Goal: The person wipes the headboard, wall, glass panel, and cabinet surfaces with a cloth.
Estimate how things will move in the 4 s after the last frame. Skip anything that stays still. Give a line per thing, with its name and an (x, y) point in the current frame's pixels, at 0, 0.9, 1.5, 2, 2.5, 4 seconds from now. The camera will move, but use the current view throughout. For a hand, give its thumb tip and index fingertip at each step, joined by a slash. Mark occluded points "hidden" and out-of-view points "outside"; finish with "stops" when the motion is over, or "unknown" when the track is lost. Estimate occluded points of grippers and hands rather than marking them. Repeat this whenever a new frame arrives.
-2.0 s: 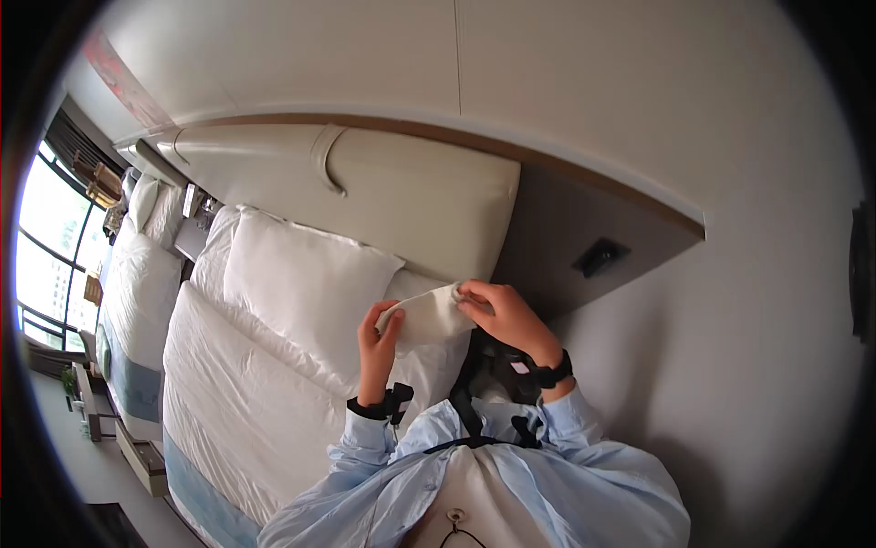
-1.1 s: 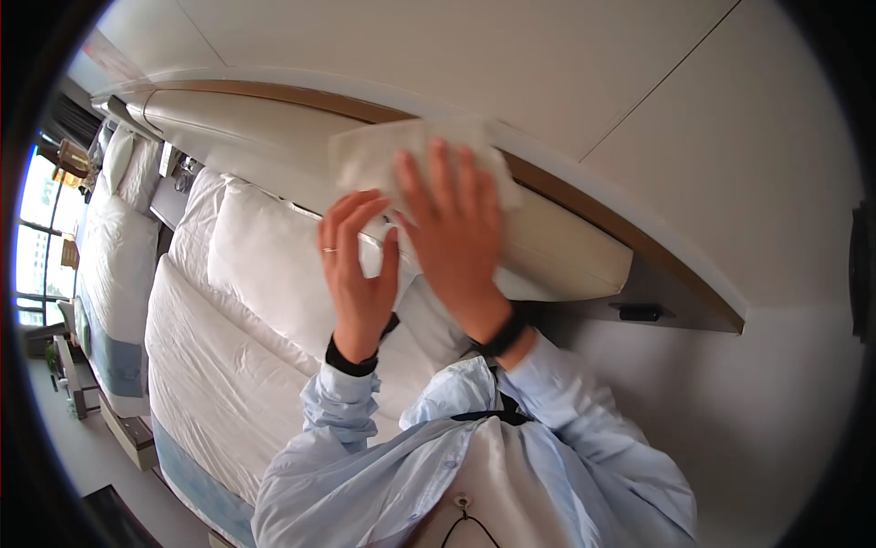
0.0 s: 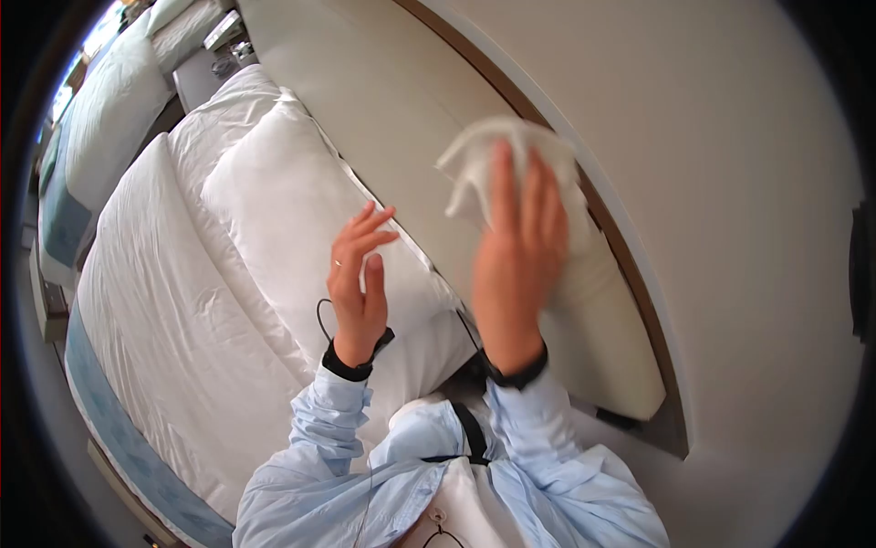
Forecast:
white cleaning cloth: (504, 162) (423, 235) (417, 216) (424, 209) (426, 239) (486, 245)
left hand: (374, 244)/(391, 232) (363, 277)/(374, 274) (382, 262)/(385, 246) (445, 226)/(411, 183) (420, 239)/(412, 229) (398, 301)/(404, 293)
right hand: (500, 207)/(507, 145) (429, 261)/(421, 237) (448, 235)/(436, 197) (450, 273)/(443, 235) (443, 300)/(416, 276) (462, 274)/(458, 244)

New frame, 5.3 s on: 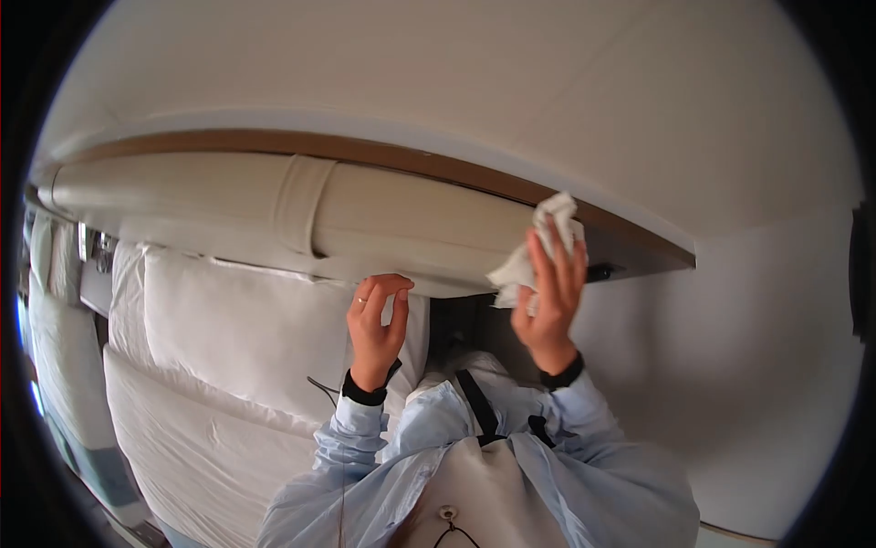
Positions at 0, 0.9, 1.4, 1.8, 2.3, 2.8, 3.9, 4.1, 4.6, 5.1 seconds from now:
white cleaning cloth: (539, 247) (527, 276) (476, 297) (521, 253) (440, 254) (387, 286) (478, 275) (414, 293) (473, 277) (564, 259)
left hand: (398, 290)/(403, 287) (428, 290)/(412, 271) (406, 306)/(392, 286) (374, 328)/(366, 300) (352, 350)/(344, 327) (344, 356)/(343, 341) (377, 341)/(383, 331) (381, 340)/(386, 331) (401, 350)/(410, 340) (404, 374)/(417, 365)
right hand: (528, 277)/(533, 229) (499, 302)/(530, 264) (476, 298)/(488, 277) (475, 280)/(500, 240) (430, 273)/(404, 252) (404, 298)/(392, 287) (463, 287)/(443, 274) (432, 298)/(417, 290) (463, 295)/(449, 287) (582, 285)/(562, 267)

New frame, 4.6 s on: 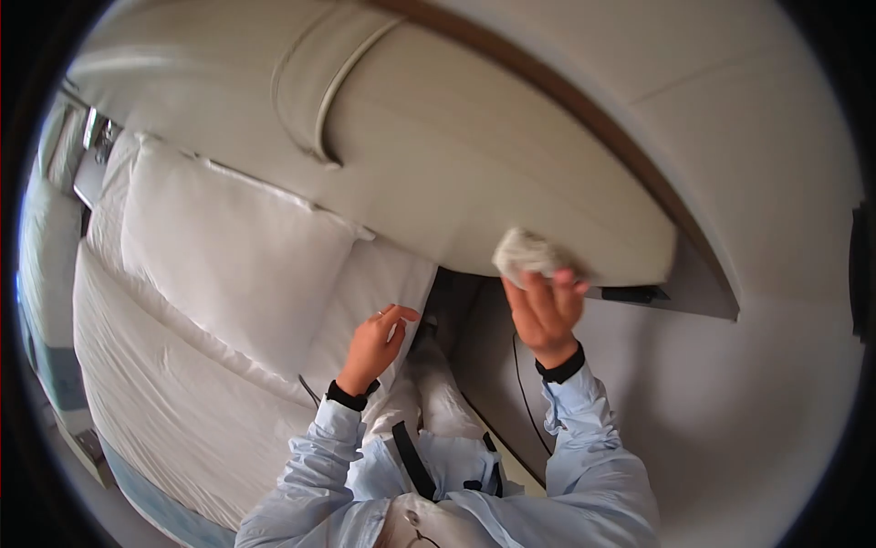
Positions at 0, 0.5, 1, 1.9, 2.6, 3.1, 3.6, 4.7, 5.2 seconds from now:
white cleaning cloth: (530, 256) (677, 264) (682, 160) (720, 241) (771, 291) (846, 179) (753, 279) (795, 89) (758, 271)
left hand: (399, 323)/(413, 314) (403, 359)/(424, 352) (491, 317)/(539, 314) (642, 294)/(669, 284) (645, 296)/(682, 286) (663, 315)/(687, 314) (650, 315)/(673, 316) (579, 270)/(601, 271) (583, 269)/(608, 270)
right hand: (509, 276)/(496, 259) (676, 304)/(679, 273) (660, 211)/(676, 156) (699, 280)/(720, 248) (775, 318)/(780, 300) unknown

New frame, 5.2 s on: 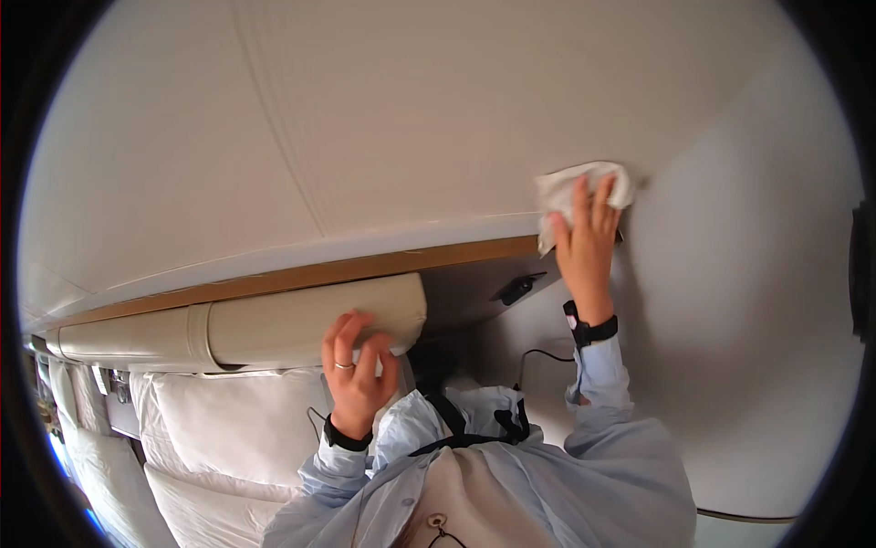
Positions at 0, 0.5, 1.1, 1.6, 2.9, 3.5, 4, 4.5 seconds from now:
white cleaning cloth: (580, 196) (589, 234) (572, 319) (551, 308) (558, 263) (481, 299) (457, 312) (537, 267)
left hand: (375, 345)/(383, 338) (522, 311)/(533, 287) (555, 321)/(552, 265) (507, 354)/(512, 322) (456, 383)/(470, 390) (452, 373)/(460, 381) (436, 376)/(445, 380) (459, 363)/(468, 368)
right hand: (554, 208)/(581, 169) (599, 245)/(599, 225) (593, 316)/(582, 304) (577, 303)/(579, 297) (539, 259)/(576, 254) (454, 308)/(454, 289) (431, 321)/(430, 308) (493, 274)/(520, 256)

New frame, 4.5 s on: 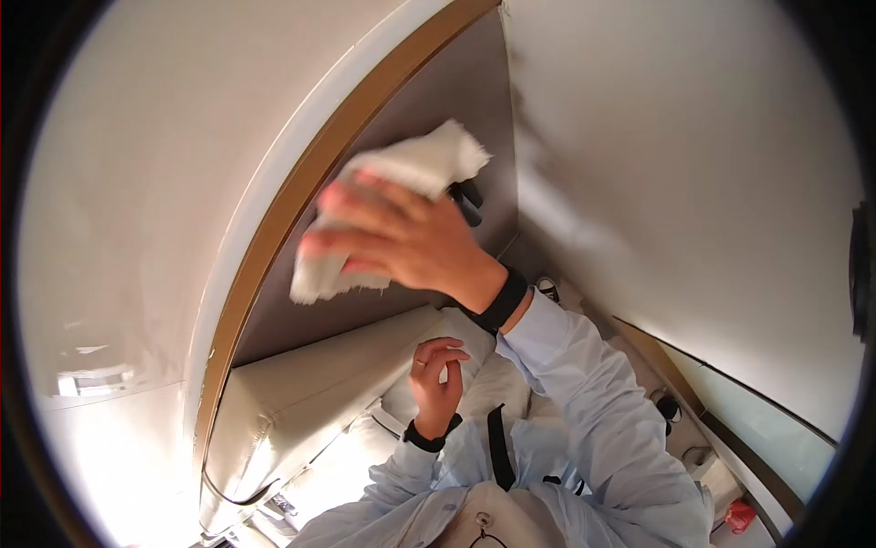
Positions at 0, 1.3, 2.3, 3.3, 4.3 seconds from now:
white cleaning cloth: (387, 199) (509, 192) (486, 215) (447, 296) (428, 287)
left hand: (449, 353)/(461, 354) (474, 345)/(486, 345) (455, 344)/(463, 340) (448, 335)/(453, 332) (437, 351)/(443, 348)
right hand: (343, 263)/(300, 245) (515, 190)/(525, 154) (481, 220)/(495, 197) (436, 283)/(449, 270) (412, 293)/(443, 261)

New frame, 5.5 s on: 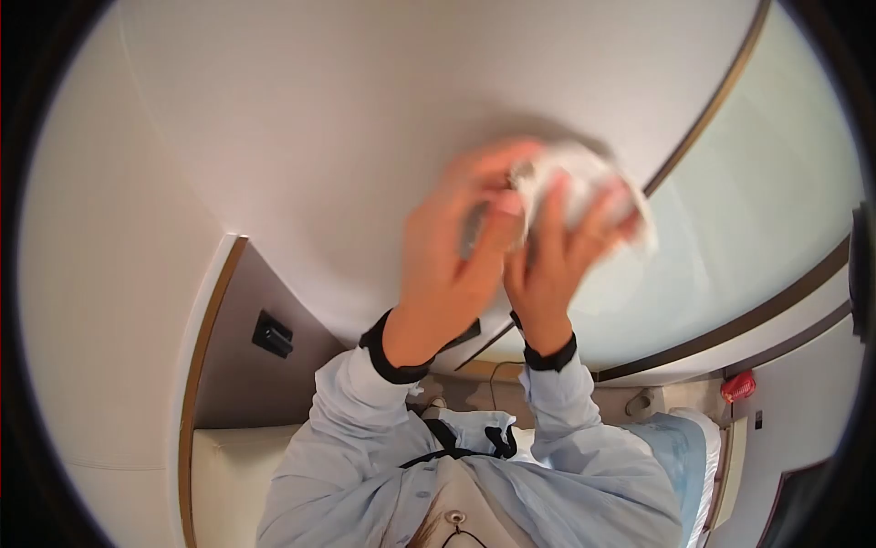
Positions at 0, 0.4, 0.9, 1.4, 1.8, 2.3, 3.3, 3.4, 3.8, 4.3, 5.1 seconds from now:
white cleaning cloth: (580, 195) (565, 190) (311, 107) (209, 118) (352, 90) (550, 178) (265, 208) (280, 210) (438, 217) (488, 263) (404, 281)
left hand: (502, 221)/(525, 185) (578, 272)/(589, 218) (333, 155)/(312, 84) (220, 138)/(186, 101) (400, 139)/(344, 57) (578, 204)/(583, 160) (269, 198)/(231, 178) (286, 200)/(245, 180) (477, 231)/(431, 183) (512, 282)/(493, 250) (331, 318)/(340, 312)
right hand: (514, 243)/(530, 201) (529, 219)/(546, 173) (270, 143)/(293, 81) (202, 169)/(196, 128) (337, 151)/(338, 106) (518, 225)/(536, 188) (280, 251)/(278, 239) (298, 255)/(296, 244) (436, 253)/(440, 226) (473, 289)/(473, 261) (409, 297)/(384, 278)

